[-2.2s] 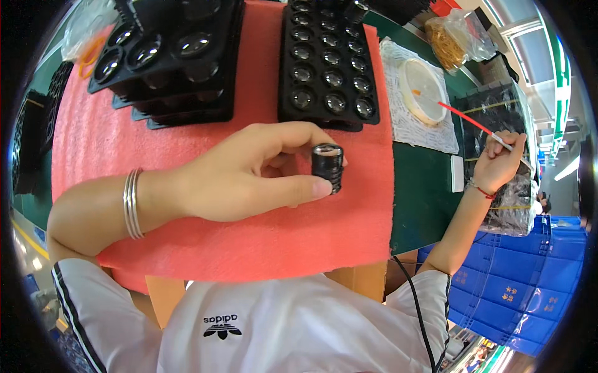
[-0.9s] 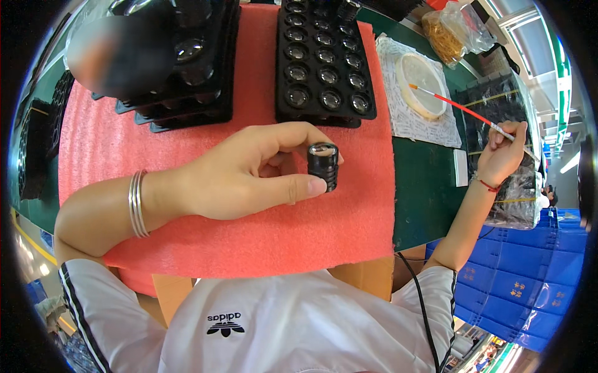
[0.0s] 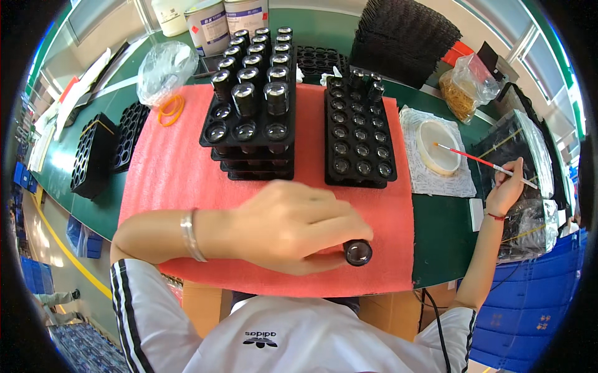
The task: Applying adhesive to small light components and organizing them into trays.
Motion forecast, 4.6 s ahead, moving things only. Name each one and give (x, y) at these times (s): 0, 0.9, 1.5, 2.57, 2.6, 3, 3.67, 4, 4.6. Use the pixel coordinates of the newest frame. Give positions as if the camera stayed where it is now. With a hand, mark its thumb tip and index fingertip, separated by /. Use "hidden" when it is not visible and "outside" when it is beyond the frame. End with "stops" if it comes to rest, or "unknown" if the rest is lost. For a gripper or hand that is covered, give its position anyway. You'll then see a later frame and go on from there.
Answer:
red-handled paintbrush: (483, 162) (487, 164) (490, 165) (497, 167) (497, 166) (501, 166) (470, 163) (473, 186) (458, 213)
black cylindrical lens component: (357, 252) (220, 97) (220, 97) hidden hidden hidden (258, 105) hidden hidden
black cylindrical lens component: (357, 80) (357, 80) (357, 80) hidden hidden hidden (358, 250) (358, 221) (364, 217)
left hand: (337, 252)/(357, 236) (219, 112)/(200, 97) (223, 112)/(200, 103) (382, 109)/(383, 76) (375, 93)/(373, 63) (352, 83)/(340, 73) (346, 267)/(364, 248) (357, 248)/(364, 224) (362, 248)/(360, 226)
right hand: (520, 160)/(507, 170) (527, 164)/(513, 173) (527, 166)/(514, 174) (526, 163)/(508, 168) (526, 162)/(508, 167) (527, 162)/(510, 166) (511, 157)/(502, 169) (516, 161)/(506, 178) (516, 176)/(498, 194)

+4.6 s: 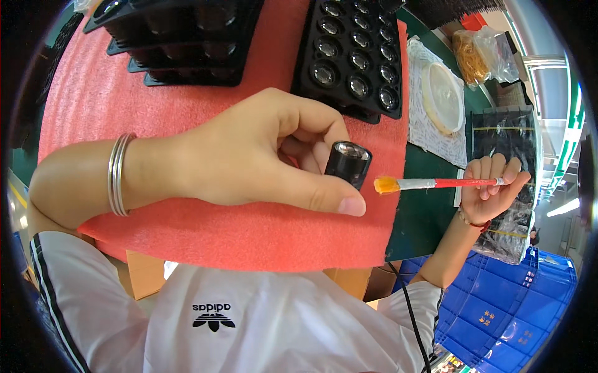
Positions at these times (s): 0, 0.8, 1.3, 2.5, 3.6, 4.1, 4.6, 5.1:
red-handled paintbrush: (453, 183) (447, 159) (465, 179) (448, 140) (483, 142) (479, 145) stops
black cylindrical lens component: (348, 166) (349, 165) (350, 161) (351, 164) (349, 165) (348, 182) (342, 198) (342, 199)
left hand: (336, 216)/(336, 178) (342, 206)/(350, 174) (341, 203)/(341, 175) (347, 198)/(360, 168) (353, 192)/(367, 164) (336, 215)/(357, 188) (325, 225)/(347, 199) (327, 224)/(350, 199)
right hand: (529, 175)/(507, 184) (523, 174)/(500, 178) (529, 196)/(516, 188) (501, 163)/(492, 161) (537, 169)/(520, 165) (537, 170)/(519, 170) (536, 167)/(517, 165) (534, 161)/(515, 163)

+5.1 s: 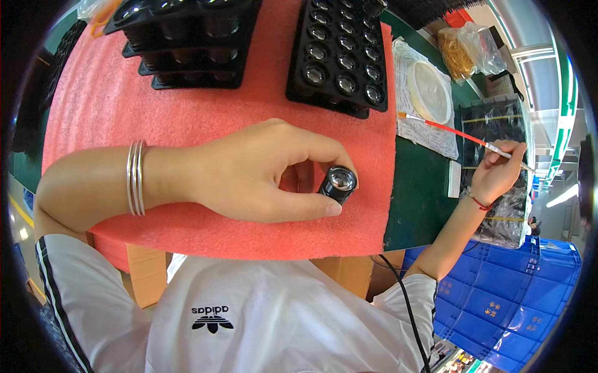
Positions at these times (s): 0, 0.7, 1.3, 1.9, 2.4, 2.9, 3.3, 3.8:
black cylindrical lens component: (337, 185) (333, 194) (329, 202) stops
left hand: (324, 210)/(345, 186) (317, 217)/(337, 192) (311, 223)/(332, 199) unknown

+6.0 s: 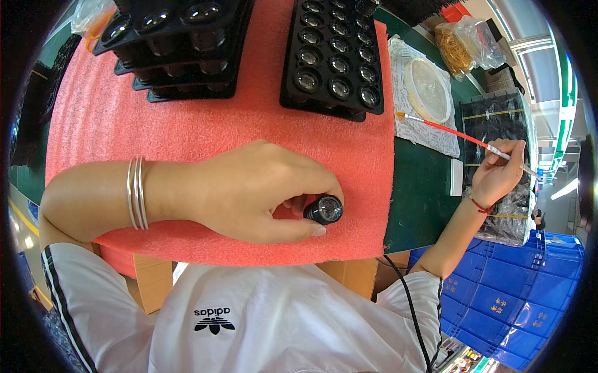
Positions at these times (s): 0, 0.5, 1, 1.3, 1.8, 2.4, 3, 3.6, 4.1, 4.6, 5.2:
black cylindrical lens component: hidden (323, 210) (323, 210) (324, 209) (323, 210) (335, 176) (336, 166) (335, 169) (334, 169) (332, 173) (331, 184)

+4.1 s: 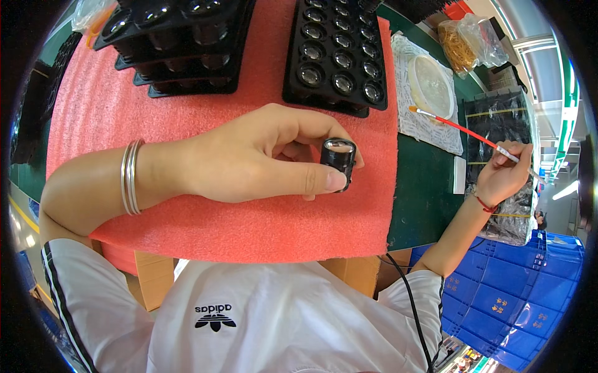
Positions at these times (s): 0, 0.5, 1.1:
black cylindrical lens component: (337, 164) (335, 169) (333, 180)
left hand: (335, 192)/(353, 167) (327, 198)/(347, 175) (319, 207)/(337, 184)

